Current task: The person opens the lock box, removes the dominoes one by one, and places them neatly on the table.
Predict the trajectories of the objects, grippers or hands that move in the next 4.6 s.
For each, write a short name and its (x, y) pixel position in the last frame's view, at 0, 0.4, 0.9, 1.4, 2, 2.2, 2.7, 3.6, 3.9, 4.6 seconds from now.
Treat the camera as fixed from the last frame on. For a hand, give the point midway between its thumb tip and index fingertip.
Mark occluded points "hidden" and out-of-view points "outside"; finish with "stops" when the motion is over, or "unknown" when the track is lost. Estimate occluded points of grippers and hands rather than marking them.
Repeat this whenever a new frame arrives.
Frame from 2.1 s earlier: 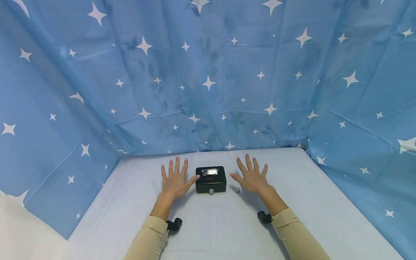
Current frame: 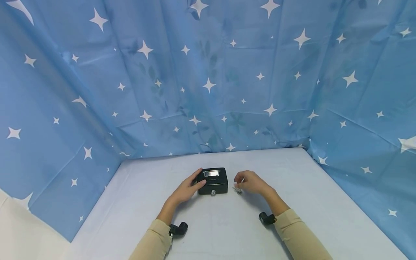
small silver keys on a ring: (238, 190) (237, 190) (237, 191) hidden hidden hidden (232, 197) (229, 183) (227, 181) (223, 180)
right hand: (238, 185) (240, 193) (240, 194) (241, 197) (239, 200) (239, 200) (236, 200) (234, 183) (232, 179) (229, 180)

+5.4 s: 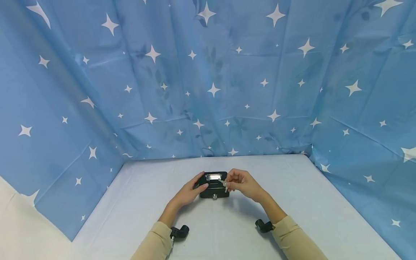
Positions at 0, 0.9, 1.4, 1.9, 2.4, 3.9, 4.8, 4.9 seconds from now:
small silver keys on a ring: (225, 186) (223, 192) (222, 192) (222, 198) (221, 201) (218, 201) stops
right hand: (229, 184) (223, 191) (223, 192) (222, 196) (221, 200) (220, 203) stops

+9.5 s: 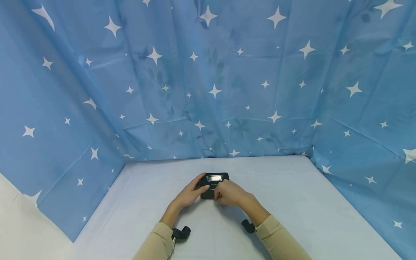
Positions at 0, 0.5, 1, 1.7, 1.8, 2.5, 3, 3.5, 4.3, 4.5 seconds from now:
right hand: (220, 204) (219, 205) (218, 205) (218, 204) (218, 204) (217, 190) (221, 185) (225, 187) (227, 190) (227, 190)

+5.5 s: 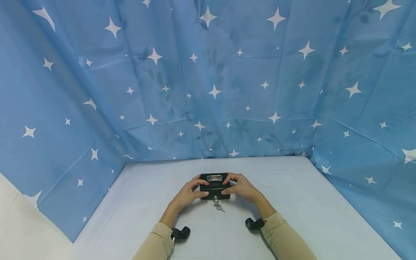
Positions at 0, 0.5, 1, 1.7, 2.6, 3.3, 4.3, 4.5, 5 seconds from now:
left hand: (211, 190) (211, 189) (210, 188) (208, 186) (208, 176) (206, 164) (202, 165) stops
right hand: (226, 190) (226, 188) (226, 186) (229, 187) (229, 176) (229, 165) stops

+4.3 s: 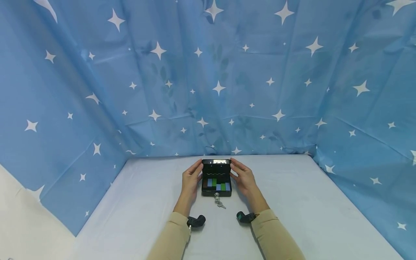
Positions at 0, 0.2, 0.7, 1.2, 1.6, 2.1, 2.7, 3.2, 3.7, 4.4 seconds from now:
left hand: (205, 163) (205, 163) (205, 162) (205, 161) (204, 161) (206, 161) (207, 160) (208, 161) (211, 170) (216, 179)

